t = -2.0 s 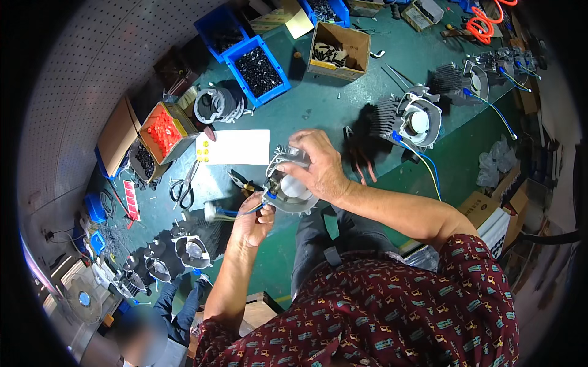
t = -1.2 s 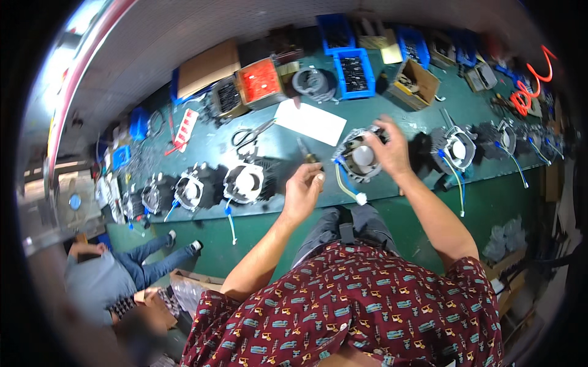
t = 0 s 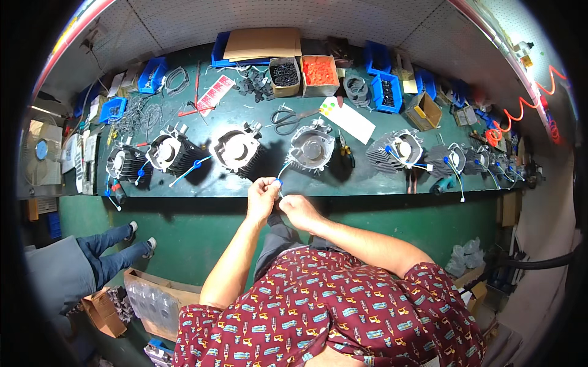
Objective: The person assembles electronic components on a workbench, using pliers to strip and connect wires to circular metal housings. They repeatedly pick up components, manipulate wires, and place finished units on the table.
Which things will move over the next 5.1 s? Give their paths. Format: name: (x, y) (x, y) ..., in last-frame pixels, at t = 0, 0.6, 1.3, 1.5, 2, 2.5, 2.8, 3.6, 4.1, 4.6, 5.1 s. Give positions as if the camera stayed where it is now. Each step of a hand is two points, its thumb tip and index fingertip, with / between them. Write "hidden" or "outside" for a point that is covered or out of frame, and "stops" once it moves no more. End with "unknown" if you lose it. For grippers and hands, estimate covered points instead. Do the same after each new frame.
finned metal housing with silver center and wires: (311, 149) (311, 149) (311, 147) (309, 149) (308, 151) (310, 148) (309, 150) (315, 146) (315, 146) (315, 146) (300, 155)
yellow and dark handled pliers: (345, 150) (345, 150) (345, 150) (345, 150) (345, 150) (345, 150) (345, 150) (340, 148) (350, 156) (278, 156) (283, 144)
left hand: (277, 182)/(278, 182) (288, 161)/(289, 161) (287, 165)/(287, 159) (282, 169)/(282, 162) (279, 172)/(279, 170) (281, 177)/(276, 165) (281, 178)/(277, 170) (274, 177)/(268, 163) (308, 206)/(308, 166) (266, 153)/(260, 142) (276, 147)/(263, 119)
right hand: (281, 203)/(283, 210) (284, 206)/(291, 209) (322, 149)/(333, 136) (309, 134)/(319, 119) (303, 143)/(309, 131) (304, 140)/(309, 130) (304, 142)/(308, 132) (335, 156)/(345, 145) (351, 144)/(347, 155) (316, 142)/(323, 128) (308, 139)/(309, 128)

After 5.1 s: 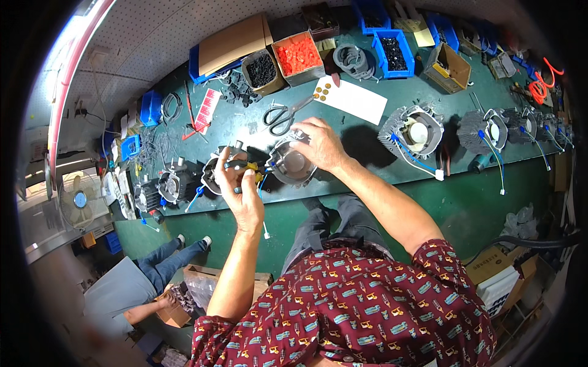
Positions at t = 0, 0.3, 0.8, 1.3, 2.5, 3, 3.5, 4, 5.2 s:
finned metal housing with silver center and wires: (293, 161) (292, 160) (292, 161) (291, 161) (292, 163) (291, 161) (293, 160) (293, 160) (306, 158)
yellow and dark handled pliers: (251, 171) (255, 164) (261, 154) (263, 160) (265, 161) (271, 174) (263, 202) (358, 172) (358, 155)
left hand: (248, 174)/(226, 150) (256, 166)/(235, 141) (261, 165)/(243, 130) (261, 167)/(255, 148) (264, 169)/(257, 148) (273, 185)/(262, 168) (253, 209)/(243, 202) (271, 187)/(264, 167) (275, 170)/(279, 165)
right hand: (294, 144)/(295, 129) (295, 143)/(294, 127) (294, 143)/(292, 127) (291, 144)/(292, 129) (291, 145)/(291, 129) (291, 144)/(292, 128) (317, 151)/(323, 142) (349, 162)/(349, 165) (277, 206)/(282, 206)

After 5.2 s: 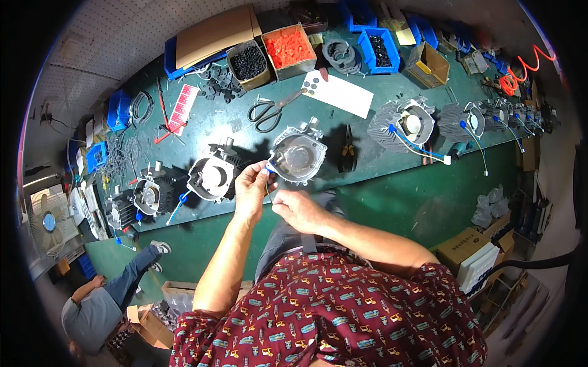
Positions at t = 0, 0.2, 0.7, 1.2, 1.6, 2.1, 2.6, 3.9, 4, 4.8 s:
finned metal housing with silver center and wires: (298, 155) (294, 157) (291, 164) stops
left hand: (265, 170)/(269, 165) (262, 171)/(266, 166) (265, 173)/(265, 170) (263, 184)/(260, 169) (264, 182)/(264, 176) (263, 177)/(269, 177) (266, 179)/(265, 183) stops
right hand: (275, 208)/(279, 208) (300, 157)/(306, 144) (288, 142)/(291, 126) stops

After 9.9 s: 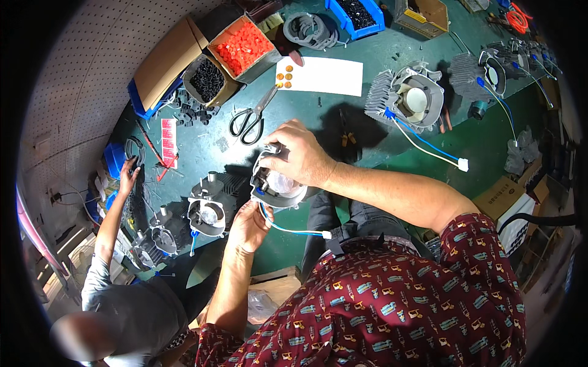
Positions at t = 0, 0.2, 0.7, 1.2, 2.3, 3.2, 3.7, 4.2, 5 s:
left hand: (253, 200)/(261, 196) (248, 194)/(256, 190) (258, 203)/(263, 200) (269, 206)/(276, 214) (274, 209)/(269, 207) (270, 205)/(274, 208) (264, 204)/(275, 204) (261, 215)/(267, 201) (270, 202)/(274, 203)
right hand: (268, 161)/(270, 144) (257, 155)/(261, 138) (250, 164)/(248, 146) (259, 171)/(257, 153) (265, 166)/(263, 149) (265, 165)/(264, 148) (262, 163)/(262, 146) stops

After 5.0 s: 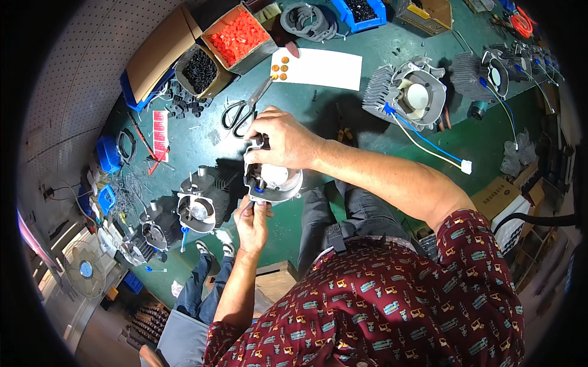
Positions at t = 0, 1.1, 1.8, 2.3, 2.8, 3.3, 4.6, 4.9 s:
finned metal housing with silver center and wires: (274, 174) (274, 173) (275, 172) (275, 172) (274, 159) (275, 136) (273, 154) (270, 154)
yellow and dark handled pliers: (345, 133) (345, 133) (346, 125) (302, 215) (270, 223) (266, 201) (265, 217) (265, 217)
left hand: (262, 198)/(267, 199) (263, 195)/(263, 197) (274, 210)/(270, 204) (315, 227)/(304, 197) (283, 226)/(270, 205) (278, 205)/(270, 185) (276, 221)/(265, 195) (277, 219)/(264, 194)
right hand: (250, 159)/(252, 140) (254, 154)/(255, 136) (338, 135)/(348, 115) (306, 210)/(312, 202) (267, 138)/(266, 111) (267, 112)/(272, 93) (266, 132)/(266, 113) (267, 132)/(267, 113)

